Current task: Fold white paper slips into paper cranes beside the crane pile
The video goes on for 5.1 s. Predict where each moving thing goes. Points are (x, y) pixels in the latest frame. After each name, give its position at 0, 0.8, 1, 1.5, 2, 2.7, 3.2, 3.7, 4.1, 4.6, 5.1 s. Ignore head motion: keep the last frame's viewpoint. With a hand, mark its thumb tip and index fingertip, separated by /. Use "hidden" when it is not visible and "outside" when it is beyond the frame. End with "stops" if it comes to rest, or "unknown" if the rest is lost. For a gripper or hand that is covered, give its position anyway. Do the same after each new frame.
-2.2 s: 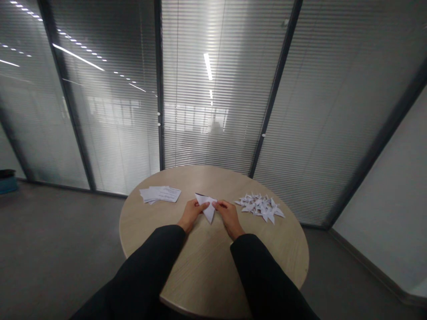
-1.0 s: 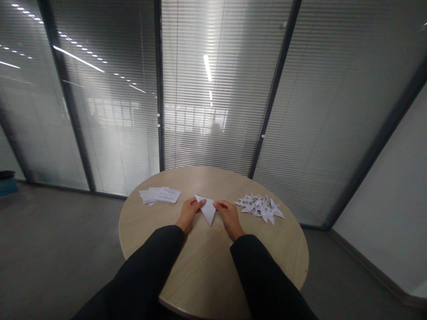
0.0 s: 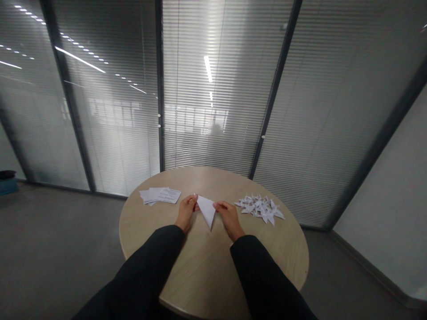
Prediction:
folded white paper triangle: (207, 210) (199, 215) (198, 216) (196, 219) (203, 208) (205, 203) (204, 202) (205, 201) (206, 201) (209, 200) (212, 197)
left hand: (200, 195)/(200, 200) (196, 195)/(197, 196) (196, 195)/(197, 196) (194, 192)/(196, 199) (204, 198)/(203, 208) (207, 201)/(206, 204) (205, 200)/(205, 203) (207, 201)/(207, 204) (206, 200)/(206, 206) (207, 202)/(208, 208) (209, 203)/(209, 208)
right hand: (214, 204)/(213, 206) (205, 214)/(206, 216) (204, 216)/(205, 219) (203, 220)/(205, 222) (208, 211)/(209, 213) (210, 209)/(210, 208) (210, 208)/(210, 208) (212, 205)/(211, 208) (213, 204)/(212, 207) (216, 202)/(214, 205) (218, 201)/(217, 204)

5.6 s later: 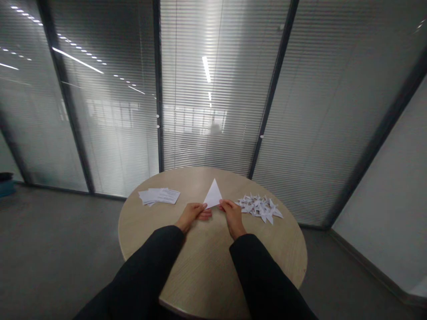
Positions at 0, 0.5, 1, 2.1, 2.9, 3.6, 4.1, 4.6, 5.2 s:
folded white paper triangle: (213, 196) (215, 196) (211, 198) (208, 204) (203, 201) (204, 201) (203, 204) (202, 204) (209, 202)
left hand: (209, 204)/(209, 210) (209, 204)/(210, 211) (211, 207)/(211, 210) (211, 210)/(209, 214) (208, 204)/(207, 208) (202, 198)/(203, 203) (193, 193)/(195, 196) unknown
right hand: (220, 200)/(219, 203) (221, 199)/(220, 202) (218, 200)/(218, 204) (213, 206)/(213, 209) (209, 208)/(211, 204) (203, 213)/(202, 218) (203, 216)/(203, 221) (203, 216)/(204, 222) (206, 210)/(205, 211)

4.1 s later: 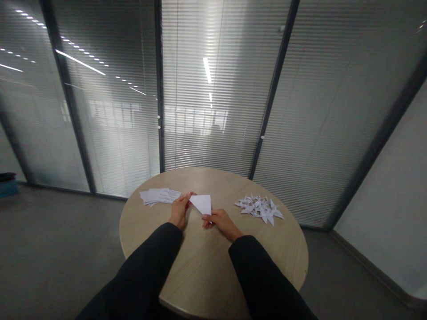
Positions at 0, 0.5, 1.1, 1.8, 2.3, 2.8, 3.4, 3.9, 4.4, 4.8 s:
folded white paper triangle: (203, 204) (202, 205) (208, 202) (204, 203) (202, 203) (204, 203) (210, 207) (210, 207) (214, 215) (214, 215)
right hand: (202, 216)/(203, 221) (203, 216)/(204, 222) (206, 210)/(205, 212) (206, 214)/(206, 218) (208, 215)/(204, 208) (207, 209)/(207, 210) (213, 204)/(213, 206) stops

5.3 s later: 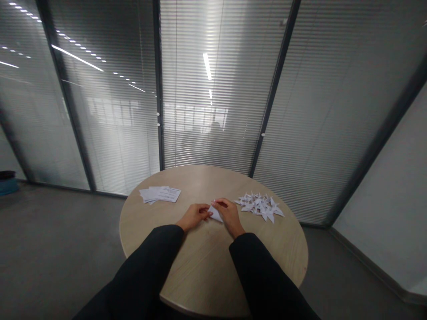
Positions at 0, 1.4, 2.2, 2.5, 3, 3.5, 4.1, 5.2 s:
folded white paper triangle: (215, 213) (215, 210) (215, 213) (216, 213) (215, 214) (213, 214) (206, 198) (209, 199)
left hand: (215, 214)/(214, 214) (213, 210)/(213, 209) (215, 212)/(213, 216) (214, 213)/(213, 216) (214, 219)/(210, 222) (211, 215)/(206, 217) (208, 203)/(202, 208) (210, 205)/(207, 210)

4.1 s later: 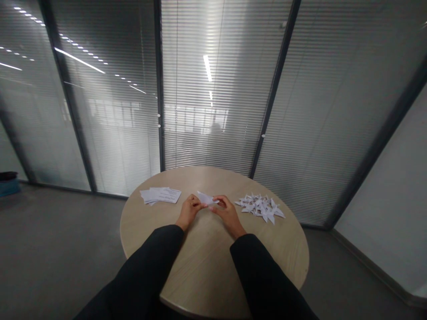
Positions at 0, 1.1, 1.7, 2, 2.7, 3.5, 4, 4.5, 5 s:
right hand: (210, 207)/(214, 201) (210, 206)/(213, 203) (216, 202)/(219, 201) (217, 201)/(221, 199) (219, 199)/(214, 201) (210, 206)/(209, 208) (211, 206)/(210, 208) (216, 202)/(214, 206) (217, 201)/(213, 204)

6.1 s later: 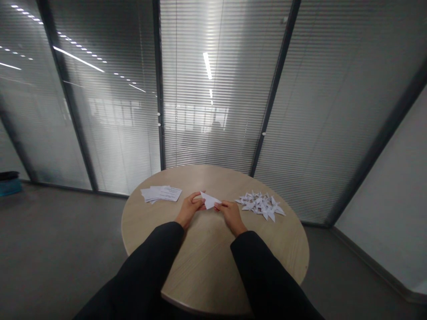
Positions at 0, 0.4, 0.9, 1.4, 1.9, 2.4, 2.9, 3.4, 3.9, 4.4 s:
left hand: (207, 200)/(205, 192) (206, 201)/(204, 191) (207, 203)/(204, 193) (208, 204)/(205, 196) (207, 202)/(205, 199) (207, 201)/(205, 199) (207, 201)/(205, 199) (206, 199)/(204, 199) (199, 194)/(198, 194) (206, 199)/(205, 202)

